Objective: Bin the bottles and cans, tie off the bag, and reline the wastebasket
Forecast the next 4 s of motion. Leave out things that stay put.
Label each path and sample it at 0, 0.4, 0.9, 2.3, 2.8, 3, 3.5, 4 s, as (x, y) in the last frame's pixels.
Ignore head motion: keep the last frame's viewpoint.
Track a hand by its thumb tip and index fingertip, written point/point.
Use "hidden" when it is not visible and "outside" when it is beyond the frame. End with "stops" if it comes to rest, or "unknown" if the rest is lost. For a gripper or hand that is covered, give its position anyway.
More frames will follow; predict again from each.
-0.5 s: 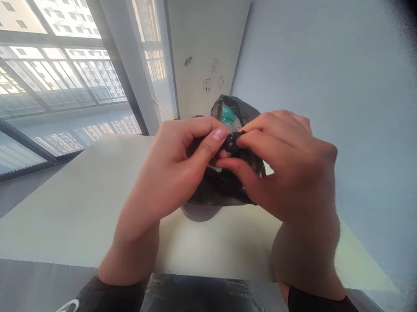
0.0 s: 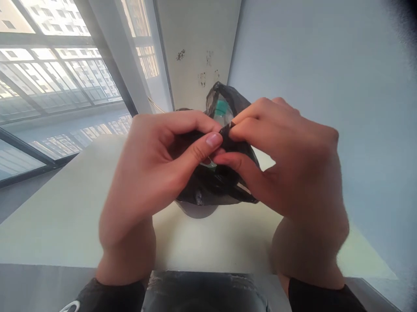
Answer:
filled black trash bag: (218, 173) (211, 175) (200, 148) hidden hidden hidden (276, 182) (276, 182)
empty black bin liner: hidden hidden (301, 214) (301, 214) (301, 214) (301, 214) (301, 214) (331, 247)
purple wastebasket: (198, 206) (198, 206) (198, 206) (200, 179) (197, 177) (194, 176) (197, 170) (198, 170)
left hand: (225, 135)/(224, 152) (223, 135)/(224, 149) (166, 99)/(167, 106) (188, 116)/(189, 138) (183, 133)/(170, 156) (183, 134)/(171, 153) (182, 133)/(179, 152) (186, 135)/(177, 154)
right hand: (220, 150)/(229, 154) (230, 140)/(231, 162) (267, 116)/(273, 138) unknown

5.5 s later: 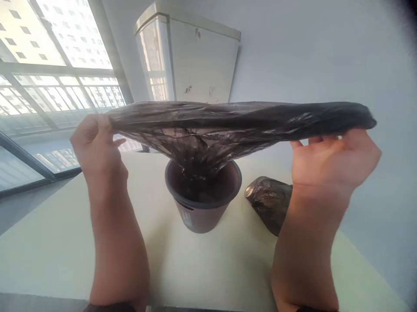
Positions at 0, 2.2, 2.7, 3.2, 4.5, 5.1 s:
empty black bin liner: (215, 132) (203, 182) (204, 186) (205, 189) (202, 185) (203, 186)
left hand: (116, 120)/(118, 131) (176, 205)/(184, 179) (182, 221)/(190, 200) (182, 220)/(188, 193) (180, 210)/(183, 181) (166, 197)/(177, 173)
right hand: (330, 128)/(339, 124) (238, 199)/(231, 190) unknown

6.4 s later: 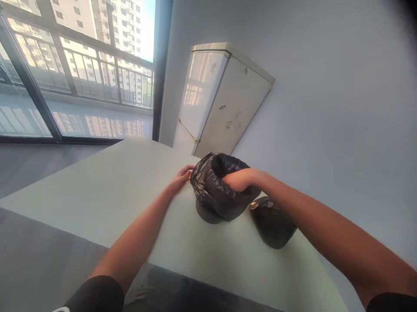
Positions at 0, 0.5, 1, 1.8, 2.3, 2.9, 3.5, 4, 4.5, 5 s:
filled black trash bag: (274, 223) (274, 223) (274, 223) (274, 223) (274, 223) (274, 223) (256, 213) (250, 213) (258, 210) (273, 207)
empty black bin liner: (222, 186) hidden hidden (229, 181) (228, 183) (225, 182) stops
left hand: (189, 172)/(196, 170) (193, 177)/(201, 175) (194, 179)/(201, 178) (189, 168)/(195, 170) (211, 182)/(208, 161) (182, 176)/(178, 187) (186, 179)/(176, 188) stops

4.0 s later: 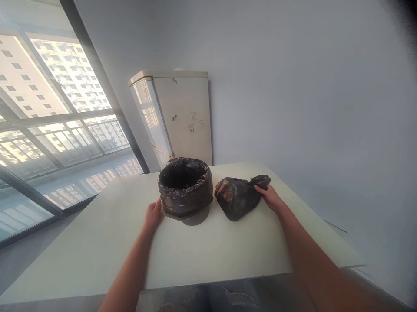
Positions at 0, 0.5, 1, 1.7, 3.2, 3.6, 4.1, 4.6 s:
filled black trash bag: (238, 198) (245, 191) (256, 182) (250, 181) (250, 221) (240, 232) (204, 231) (185, 195)
empty black bin liner: (186, 186) (186, 186) (186, 186) (186, 186) (225, 162) (237, 161) stops
purple wastebasket: (188, 199) (188, 199) (188, 199) (188, 199) (225, 173) (236, 174) stops
left hand: (162, 198)/(161, 211) (162, 198)/(160, 210) (161, 198)/(158, 210) (160, 199)/(159, 210) (219, 192)/(214, 181) (229, 192)/(223, 180) (171, 194)/(174, 198) (171, 199)/(175, 192)
right hand: (255, 185)/(255, 183) (264, 180)/(262, 181) (279, 179)/(276, 179) (278, 179)/(281, 180) (270, 198)/(267, 202) (261, 212)/(260, 215) (227, 223)/(218, 226) (195, 205)/(190, 202)

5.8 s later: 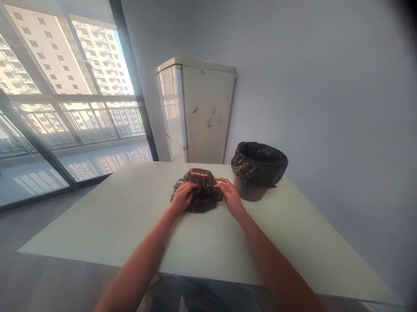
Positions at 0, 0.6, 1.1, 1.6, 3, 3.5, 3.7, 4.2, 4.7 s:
filled black trash bag: (199, 191) (198, 189) (198, 192) (196, 194) (196, 196) (199, 199) (199, 199) (194, 195) (192, 198)
clear bottle with teal cap: hidden hidden hidden hidden (200, 198) (204, 187) (189, 179) (131, 165) (130, 176)
left hand: (193, 190)/(199, 189) (165, 183)/(167, 176) (193, 190)/(198, 188) (198, 192)/(192, 199) (196, 196)/(204, 191) (200, 192)/(199, 177) (193, 186)/(185, 174) (143, 171)/(133, 170) (142, 181)/(129, 181)
right hand: (219, 187)/(213, 182) (230, 180)/(229, 185) (214, 193)/(208, 184) (214, 196)/(211, 197) (206, 203)/(205, 197) (216, 190)/(216, 183) (215, 190)/(214, 182) (203, 214)/(203, 206) (206, 206)/(209, 213)

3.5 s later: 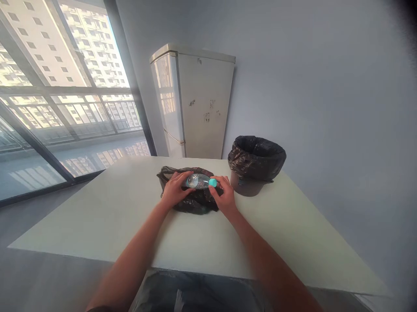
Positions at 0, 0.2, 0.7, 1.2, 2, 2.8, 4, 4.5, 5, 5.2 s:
clear bottle with teal cap: (199, 182) (183, 174) (123, 160) (124, 171) (121, 171) stops
clear bottle with teal cap: hidden hidden hidden (189, 196) (197, 197) (188, 192) (108, 179) (108, 179) (112, 183) (112, 183)
left hand: (195, 188)/(194, 173) (188, 181)/(180, 169) (136, 166)/(126, 165) (136, 176)/(123, 176) (182, 197)/(186, 192) (183, 197)/(180, 181) (125, 179)/(99, 176) (128, 173)/(96, 172) (156, 179)/(154, 175) (183, 190)/(185, 183)
right hand: (211, 185)/(212, 178) (210, 185)/(209, 177) (198, 209)/(198, 201) (201, 202)/(204, 209) (206, 201)/(204, 194) (200, 198)/(201, 185) (206, 196)/(202, 197) (206, 193)/(204, 194) (204, 192)/(203, 180) (203, 192)/(204, 181)

